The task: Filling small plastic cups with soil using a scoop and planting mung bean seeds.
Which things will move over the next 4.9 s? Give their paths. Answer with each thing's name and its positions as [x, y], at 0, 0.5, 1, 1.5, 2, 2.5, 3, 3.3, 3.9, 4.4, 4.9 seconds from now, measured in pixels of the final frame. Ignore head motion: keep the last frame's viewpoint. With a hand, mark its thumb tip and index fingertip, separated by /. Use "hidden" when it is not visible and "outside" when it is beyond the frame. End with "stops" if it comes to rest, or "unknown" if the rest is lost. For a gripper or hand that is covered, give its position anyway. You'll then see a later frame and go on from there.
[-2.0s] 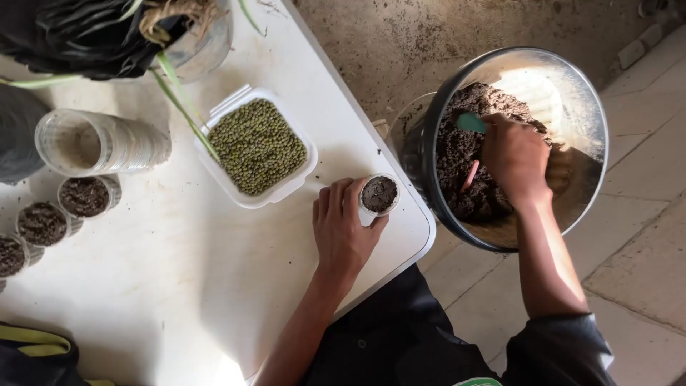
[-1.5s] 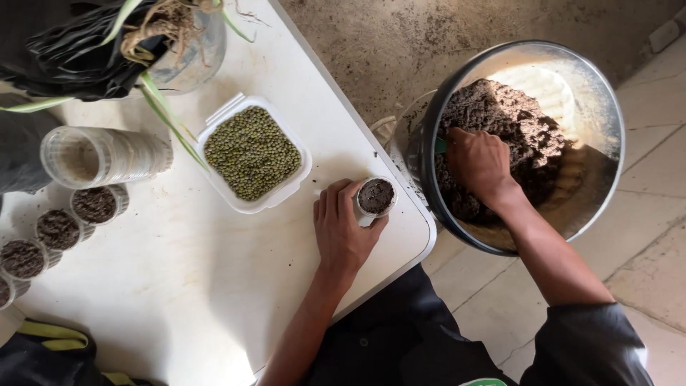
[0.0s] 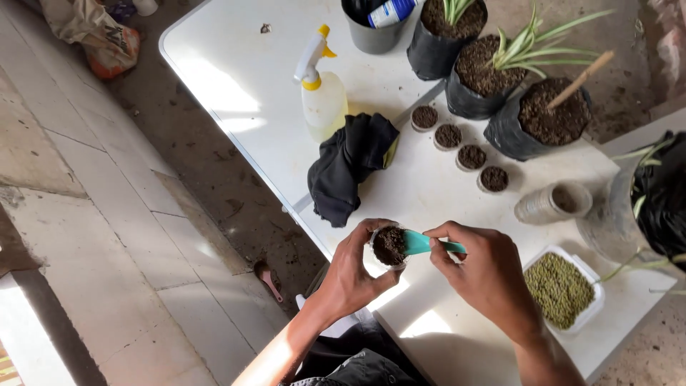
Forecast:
small clear plastic cup of soil: [388, 248] [407, 212] [412, 197] [403, 199] [401, 215] [404, 215] [415, 221] [413, 221] [414, 223] [413, 222] [410, 226]
teal plastic scoop: [422, 243] [434, 209] [421, 194] [434, 195] [414, 213] [419, 214] [421, 225] stops
left hand: [398, 267]/[391, 227] [423, 231]/[413, 189] [427, 210]/[418, 181] [417, 210]/[405, 185] [418, 227]/[396, 203] [420, 226]/[401, 198] [417, 241]/[412, 202] [415, 242]/[408, 205] [417, 240]/[405, 209] [420, 236]/[405, 209] [412, 248]/[402, 213]
right hand: [436, 245]/[430, 241] [452, 217]/[445, 202] [451, 216]/[433, 190] [453, 201]/[441, 191] [426, 226]/[419, 215] [432, 226]/[429, 230] [434, 237]/[426, 229] [440, 240]/[427, 230] [435, 239]/[428, 230] [439, 238]/[431, 226] [433, 236]/[428, 237]

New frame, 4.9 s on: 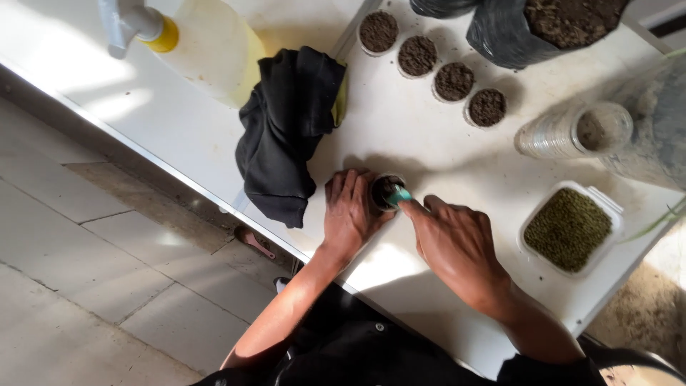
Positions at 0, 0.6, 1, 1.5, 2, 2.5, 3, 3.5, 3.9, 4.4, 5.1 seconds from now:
teal plastic scoop: [400, 196] [403, 193] [401, 191] [419, 184] [401, 198] [394, 198] [399, 192] [398, 190] [404, 200] [399, 193] [406, 196]
left hand: [394, 217]/[374, 180] [397, 218]/[375, 181] [400, 208]/[375, 173] [410, 214]/[378, 164] [395, 214]/[380, 168] [390, 214]/[377, 171] [388, 210]/[377, 172] [390, 212]/[374, 175] [390, 212]/[374, 175] [390, 210]/[374, 176] [388, 215]/[383, 173]
right hand: [418, 216]/[411, 213] [417, 209]/[411, 205] [429, 219]/[409, 191] [432, 203]/[428, 194] [423, 214]/[412, 208] [420, 216]/[404, 211] [420, 215]/[404, 206] [418, 213]/[400, 199] [430, 221]/[409, 213] [426, 223]/[408, 210] [428, 222]/[410, 201]

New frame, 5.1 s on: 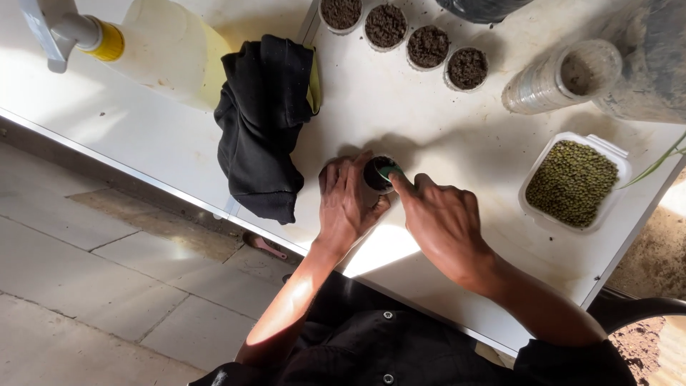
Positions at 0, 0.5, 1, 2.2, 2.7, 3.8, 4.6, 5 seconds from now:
small clear plastic cup of soil: [381, 175] [382, 180] [381, 182] [455, 216] [550, 298] [562, 309] stops
teal plastic scoop: [393, 174] [395, 190] [394, 188] [562, 250] [680, 366] [574, 321] [579, 323] [601, 339]
left hand: [380, 197]/[367, 155] [395, 192]/[365, 157] [385, 203]/[373, 157] [457, 227]/[463, 195] [539, 308]/[572, 284] [546, 316]/[589, 296] [549, 320]/[592, 296] [544, 317]/[590, 298]
right hand: [420, 197]/[399, 179] [418, 210]/[398, 195] [423, 211]/[398, 193] [581, 269]/[587, 252] outside/[681, 374] [576, 331]/[571, 324] [589, 334]/[582, 327] [606, 339]/[601, 338]

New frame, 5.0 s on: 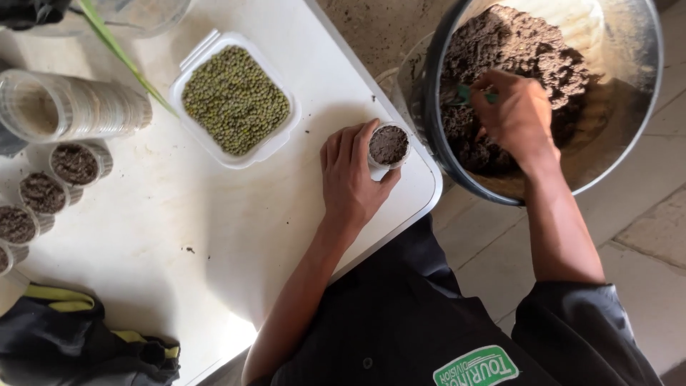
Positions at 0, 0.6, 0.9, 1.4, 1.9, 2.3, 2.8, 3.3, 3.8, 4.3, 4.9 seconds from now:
small clear plastic cup of soil: [387, 149] [324, 174] [320, 179] [312, 177] [312, 179] [314, 179] [318, 178] stops
teal plastic scoop: [469, 95] [446, 105] [346, 161] [320, 170] [326, 163] [341, 162] [328, 168] [326, 170] [329, 185] [325, 178] [323, 163]
left hand: [395, 163]/[377, 122] [338, 185]/[305, 155] [336, 184]/[300, 160] [319, 187]/[294, 159] [315, 181]/[300, 163] [316, 179]/[304, 166] [342, 197]/[301, 159] [333, 195]/[302, 163] [327, 193]/[303, 163] [330, 190]/[301, 162] [329, 188]/[298, 162]
right hand: [471, 92]/[470, 95] [456, 92]/[455, 99] [355, 150]/[353, 150] [354, 157]/[332, 164] [358, 153]/[341, 159] [358, 151]/[360, 152] [344, 187]/[334, 168] [355, 166]/[321, 168] [365, 190]/[324, 185] [362, 186]/[321, 180] [361, 174]/[337, 173]

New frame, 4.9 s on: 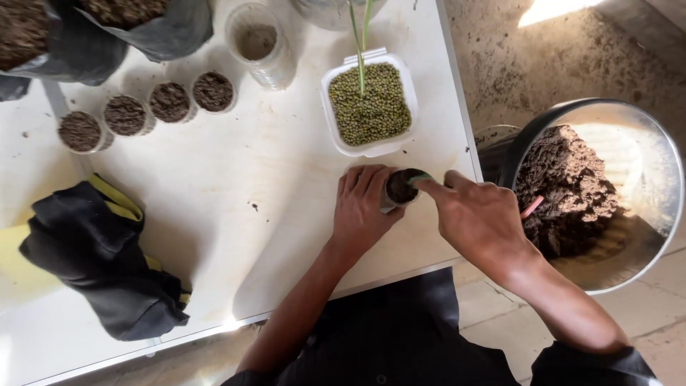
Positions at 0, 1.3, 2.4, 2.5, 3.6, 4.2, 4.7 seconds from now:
small clear plastic cup of soil: [400, 189] [321, 229] [316, 233] stops
teal plastic scoop: [419, 179] [327, 233] [324, 245] stops
left hand: [399, 205]/[391, 171] [334, 250]/[303, 227] [327, 251]/[300, 229] [328, 251]/[301, 229] [328, 246]/[302, 224] stops
right hand: [452, 200]/[425, 192] [353, 246]/[337, 239] [347, 258]/[339, 257] [349, 260]/[332, 268] [339, 255]/[321, 249] [343, 253]/[327, 254] [343, 253]/[322, 245]

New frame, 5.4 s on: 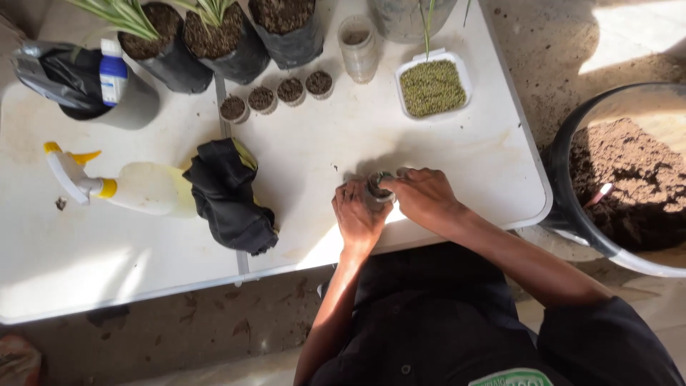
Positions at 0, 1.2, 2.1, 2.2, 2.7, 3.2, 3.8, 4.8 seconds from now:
small clear plastic cup of soil: [379, 187] [380, 189] [382, 189] [383, 190] [488, 185] [516, 186] [498, 180] [334, 183]
teal plastic scoop: [384, 180] [388, 179] [415, 161] [455, 151] [637, 119] [563, 156] [574, 150] [378, 143]
left hand: [387, 204]/[367, 185] [385, 208]/[369, 183] [386, 207]/[367, 183] [393, 205]/[370, 179] [505, 201]/[483, 172] [524, 198]/[512, 170] [507, 191]/[502, 157] [352, 190]/[322, 167]
right hand: [406, 189]/[387, 192] [404, 188]/[385, 195] [433, 174]/[411, 170] [469, 167]/[454, 145] [657, 143]/[653, 131] [579, 162]/[579, 161] [588, 155]/[583, 154] [384, 137]/[380, 137]

